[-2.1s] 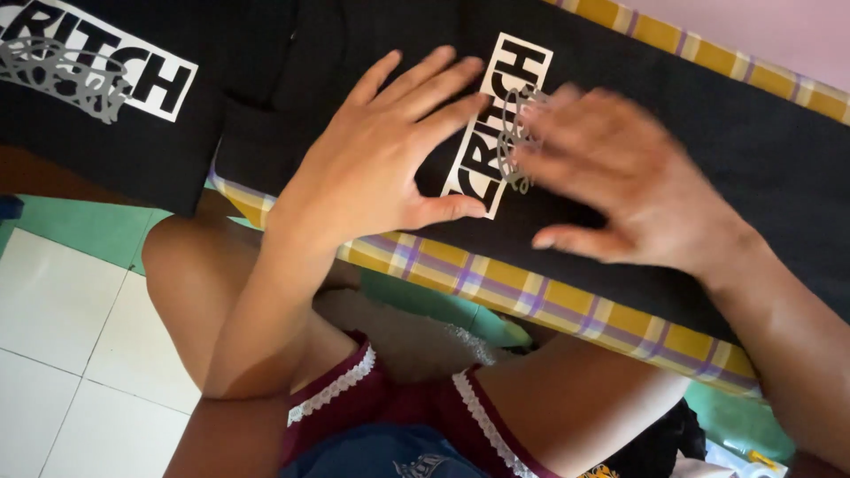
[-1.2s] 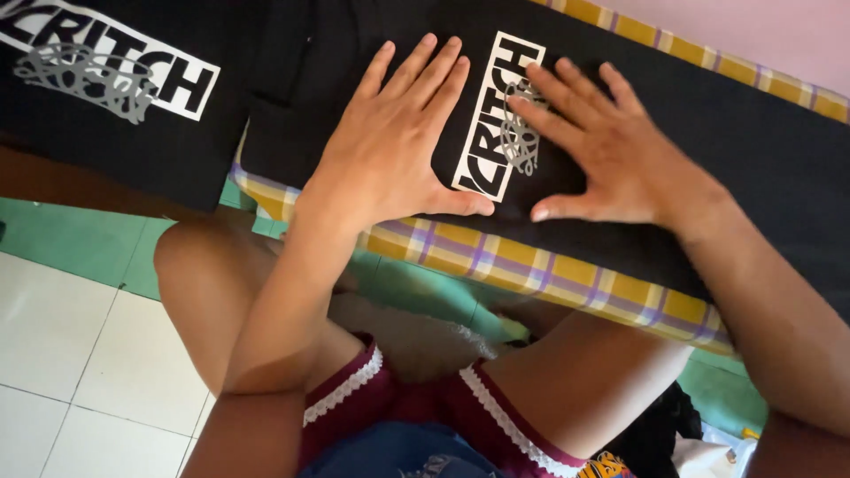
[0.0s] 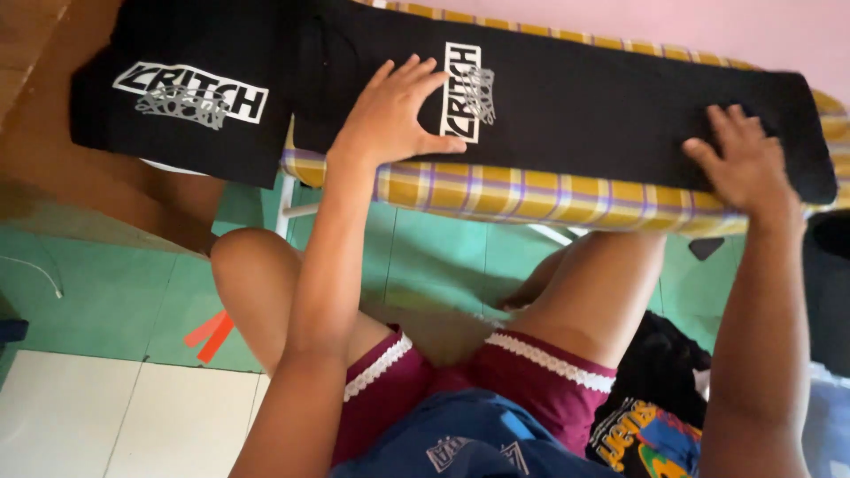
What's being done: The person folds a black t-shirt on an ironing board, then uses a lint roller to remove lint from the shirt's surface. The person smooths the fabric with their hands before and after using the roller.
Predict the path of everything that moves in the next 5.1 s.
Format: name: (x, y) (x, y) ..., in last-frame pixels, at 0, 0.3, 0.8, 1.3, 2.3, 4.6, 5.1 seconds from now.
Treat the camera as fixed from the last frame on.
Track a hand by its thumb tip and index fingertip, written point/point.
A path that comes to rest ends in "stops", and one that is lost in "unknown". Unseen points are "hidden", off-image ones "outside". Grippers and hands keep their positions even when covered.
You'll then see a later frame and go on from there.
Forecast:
left hand: (465, 150)/(449, 75) (464, 132)/(445, 79) (487, 117)/(470, 84) (483, 141)/(460, 82) (464, 140)/(438, 84) unknown
right hand: (690, 143)/(711, 111) (661, 125)/(700, 89) (534, 135)/(533, 96) (621, 131)/(627, 98) (653, 133)/(661, 106) unknown

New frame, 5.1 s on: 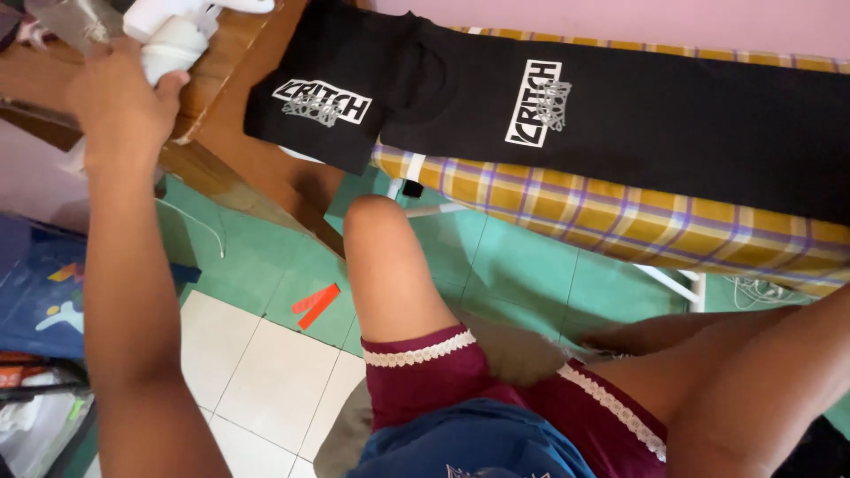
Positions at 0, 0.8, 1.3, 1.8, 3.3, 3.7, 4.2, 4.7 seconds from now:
white lint roller on a syringe-like plastic handle: (167, 56) (514, 70) (567, 47) (558, 68) (556, 82) (565, 90) (621, 100) (636, 112)
left hand: (181, 73)/(131, 56) (486, 76)/(506, 71) (558, 69)/(576, 57) (545, 78)/(554, 74) (544, 86)/(550, 86) (559, 101)/(552, 91) (520, 120)/(499, 91) (518, 121)/(503, 91)

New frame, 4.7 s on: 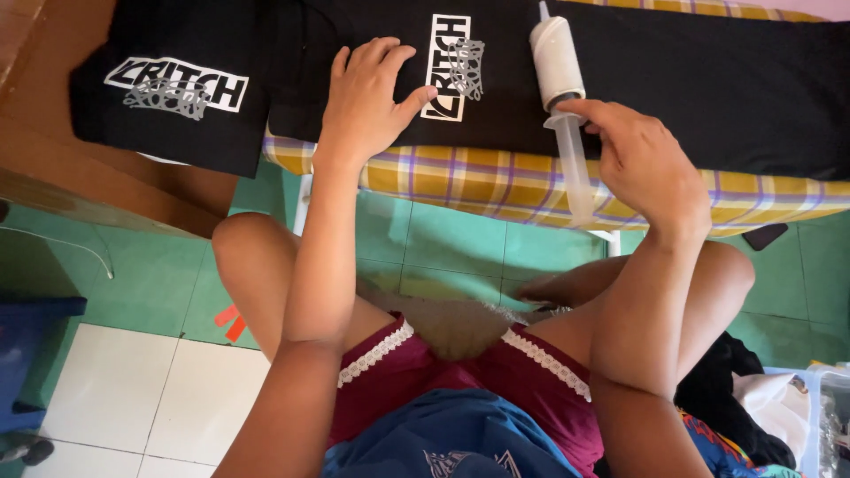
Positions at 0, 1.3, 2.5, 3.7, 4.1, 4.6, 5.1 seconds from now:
white lint roller on a syringe-like plastic handle: (560, 77) (550, 67) (538, 64) (537, 70) (489, 92) (470, 105) (528, 31)
left hand: (432, 89)/(410, 53) (432, 87)/(410, 54) (447, 95)/(412, 49) (445, 101)/(417, 52) (458, 91)/outside (397, 81)/(420, 53) (498, 104)/(483, 96)
right hand: (616, 142)/(560, 108) (558, 109)/(529, 113) (540, 122)/(536, 131) (539, 116)/(550, 65) (503, 149)/(521, 146) (506, 119)/(548, 62) (509, 105)/(501, 127)

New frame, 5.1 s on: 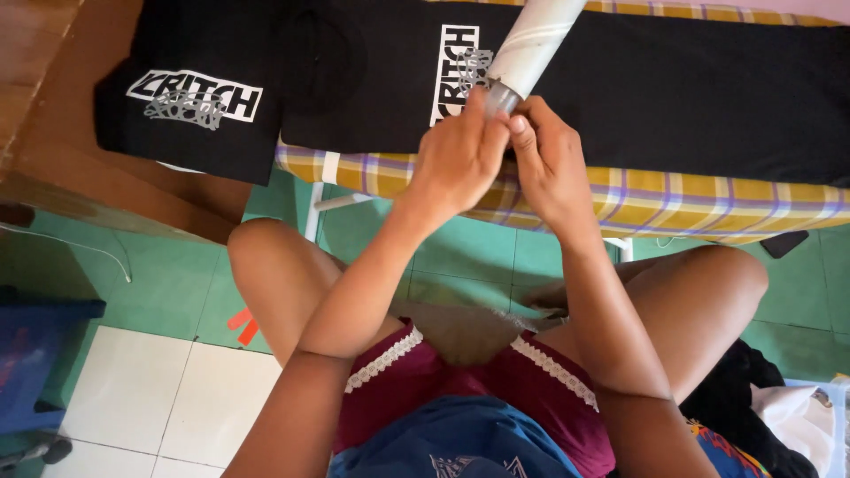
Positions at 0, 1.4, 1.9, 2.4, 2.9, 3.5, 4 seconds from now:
white lint roller on a syringe-like plastic handle: (534, 42) (663, 53) (609, 49) (762, 50) (556, 49) (729, 34) (602, 38)
left hand: (504, 113)/(490, 105) (445, 92)/(430, 64) (443, 94)/(430, 69) (445, 93)/(433, 68) (446, 94)/(436, 70) (413, 97)/(389, 54) (413, 96)/(388, 50)
right hand: (515, 115)/(507, 136) (685, 88)/(701, 108) (621, 105)/(644, 103) (754, 100)/(784, 121) (571, 106)/(603, 109) (711, 90)/(741, 104) (613, 89)/(644, 97)

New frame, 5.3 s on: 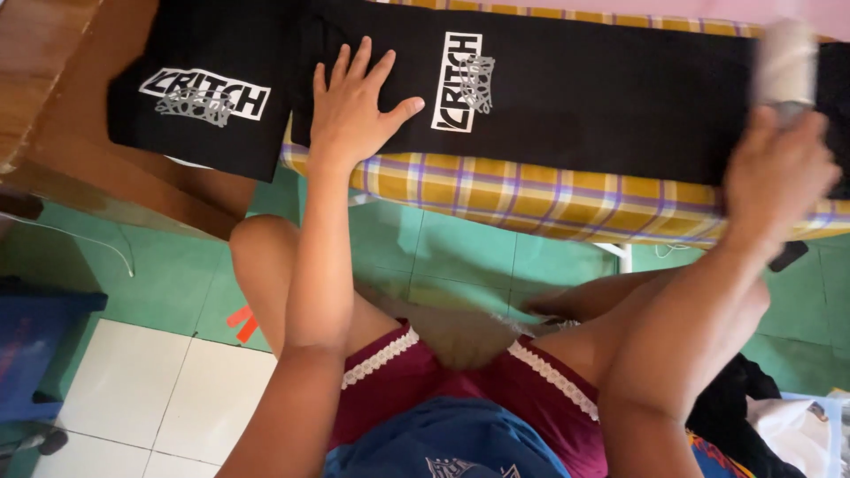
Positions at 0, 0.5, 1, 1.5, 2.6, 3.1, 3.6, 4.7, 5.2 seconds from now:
white lint roller on a syringe-like plastic handle: (785, 62) (671, 62) (693, 66) (765, 65) hidden (522, 78) (775, 75) (806, 77) (576, 56)
left hand: (420, 99)/(390, 52) (417, 98)/(389, 53) (420, 97)/(394, 54) (419, 98)/(393, 54) (415, 102)/(389, 58) (410, 99)/(388, 55) (402, 80)/(391, 68) (441, 111)/(426, 65) (437, 108)/(423, 65)
right hand: (767, 109)/(791, 127) (686, 107)/(701, 128) (695, 115)/(711, 131) (763, 112)/(781, 123) (758, 116)/(770, 135) (542, 132)/(568, 127) (765, 124)/(792, 134) (783, 125)/(808, 142) (592, 108)/(616, 111)

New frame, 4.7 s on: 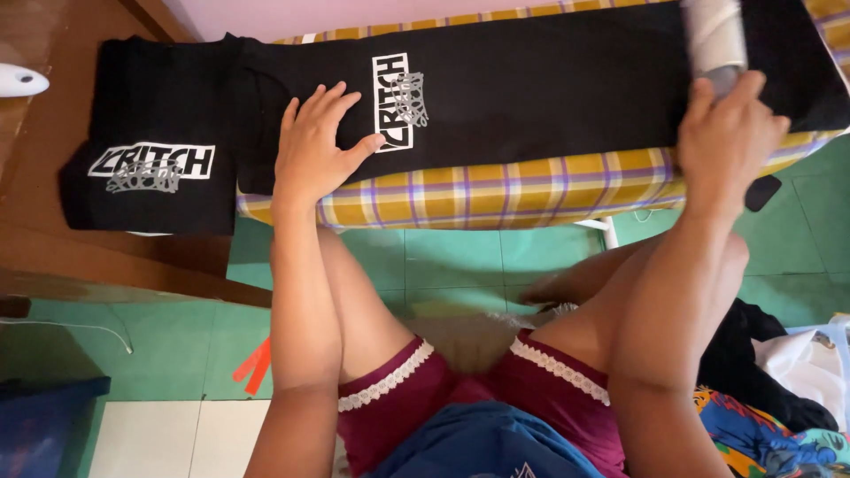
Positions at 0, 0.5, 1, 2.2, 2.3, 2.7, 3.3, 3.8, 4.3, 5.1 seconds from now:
white lint roller on a syringe-like plastic handle: (715, 32) (496, 58) (607, 28) (575, 28) (688, 11) (530, 89) (638, 63) (750, 71) (509, 94) (531, 87)
left hand: (380, 136)/(358, 96) (375, 134)/(355, 96) (375, 134)/(355, 96) (378, 106)/(352, 101) (378, 108)/(354, 96) (371, 110)/(353, 91) (376, 108)/(358, 88) (375, 105)/(357, 85) (380, 104)/(364, 84) (382, 101)/(374, 87)
right hand: (706, 80)/(732, 91) (523, 102)/(547, 100) (612, 68)/(631, 75) (598, 80)/(618, 81) (689, 72)/(714, 76) (563, 131)/(580, 113) (648, 117)/(682, 101) (755, 114)/(757, 175) (544, 136)/(560, 125) (561, 130)/(582, 123)

